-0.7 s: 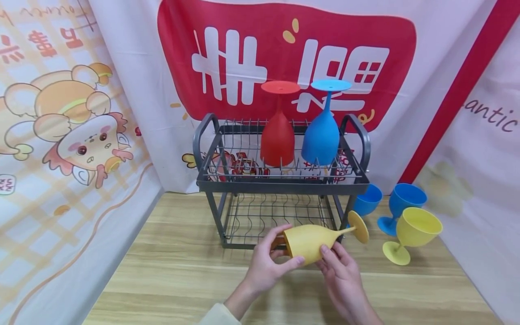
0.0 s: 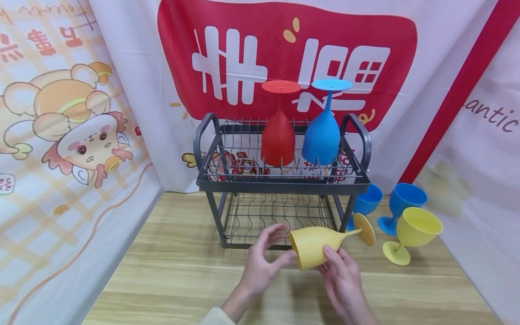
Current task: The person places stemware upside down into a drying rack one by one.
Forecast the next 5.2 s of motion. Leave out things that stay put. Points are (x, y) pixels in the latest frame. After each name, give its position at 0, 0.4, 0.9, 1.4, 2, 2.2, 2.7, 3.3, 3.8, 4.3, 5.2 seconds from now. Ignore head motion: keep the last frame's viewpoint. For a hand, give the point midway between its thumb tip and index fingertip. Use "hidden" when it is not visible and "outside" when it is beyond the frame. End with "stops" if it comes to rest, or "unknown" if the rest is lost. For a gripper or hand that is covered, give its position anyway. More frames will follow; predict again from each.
golden yellow plastic goblet: (322, 244) (336, 243) (364, 229) (402, 205) (412, 173) (395, 160) (340, 138) (277, 128) (260, 120) (253, 122) (237, 133)
left hand: (284, 235) (217, 212) (190, 169) (201, 152) stops
right hand: (320, 240) (334, 239) (361, 223) (401, 202) (413, 165) (395, 152) (337, 132) (274, 123) (256, 117) (247, 120) (232, 136)

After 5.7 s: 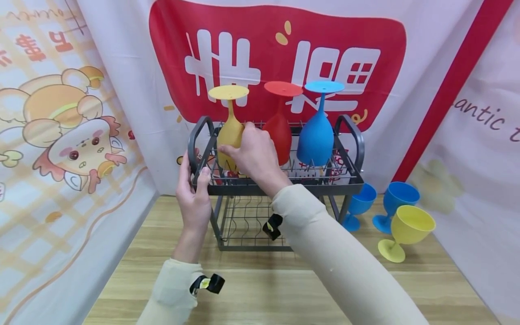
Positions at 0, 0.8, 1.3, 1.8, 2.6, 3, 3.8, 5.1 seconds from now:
lemon yellow plastic goblet: (408, 229) (408, 229) (408, 229) (408, 229) (408, 229) (408, 229) (403, 229) (392, 233)
right hand: (227, 142) (228, 139) (231, 138) (291, 163) (420, 188) (423, 202) (409, 214) (393, 227)

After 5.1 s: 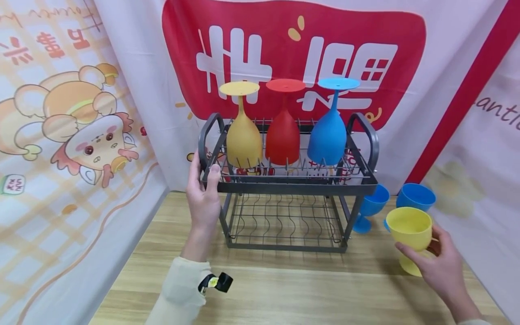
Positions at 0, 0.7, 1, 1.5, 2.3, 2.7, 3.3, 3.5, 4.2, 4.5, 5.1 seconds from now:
lemon yellow plastic goblet: (410, 236) (380, 240) (356, 243) (325, 248) (313, 245) (313, 239) (321, 244) (321, 246) (322, 248) (323, 248) (328, 234)
left hand: (204, 156) (233, 209) (274, 228) (299, 244) (294, 240) (290, 237) (298, 244) (299, 246) (292, 245) (262, 234) (221, 225)
right hand: (407, 230) (369, 237) (347, 243) (316, 249) (306, 246) (324, 245) (323, 241) (321, 242) (319, 244) (320, 243) (323, 232)

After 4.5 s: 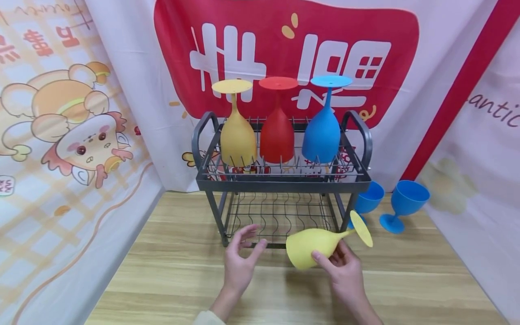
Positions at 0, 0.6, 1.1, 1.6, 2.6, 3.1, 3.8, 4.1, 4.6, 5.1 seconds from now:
lemon yellow plastic goblet: (318, 246) (322, 232) (321, 223) (316, 219) (314, 209) stops
left hand: (257, 232) (217, 224) (222, 226) stops
right hand: (315, 241) (318, 230) (318, 220) (312, 213) (313, 206) (313, 207) (320, 226) (349, 236) (378, 224) (373, 215)

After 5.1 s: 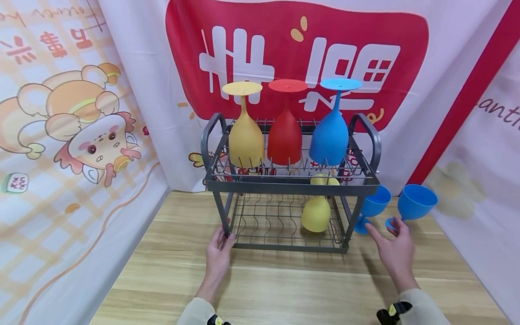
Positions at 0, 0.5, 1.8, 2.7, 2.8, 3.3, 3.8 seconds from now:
blue plastic goblet: (372, 205) (372, 205) (373, 204) (395, 231) (395, 234) (371, 248) (329, 257)
left hand: (228, 227) (228, 227) (228, 227) (227, 228) (226, 229) (238, 236) (289, 255)
right hand: (380, 218) (375, 209) (372, 201) (397, 225) (394, 228) (364, 244) (320, 258)

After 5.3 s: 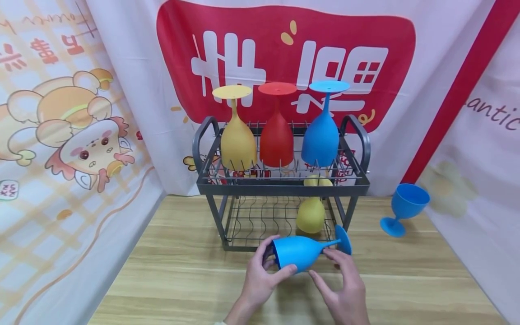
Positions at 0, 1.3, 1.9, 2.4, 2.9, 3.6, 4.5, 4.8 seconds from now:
blue plastic goblet: (304, 252) (314, 262) (312, 252) (296, 237) (287, 225) (284, 219) (281, 213) (280, 214)
left hand: (284, 249) (287, 255) (220, 232) stops
right hand: (311, 257) (312, 255) (312, 245) (292, 233) (281, 221) (281, 216) (281, 216) (283, 220)

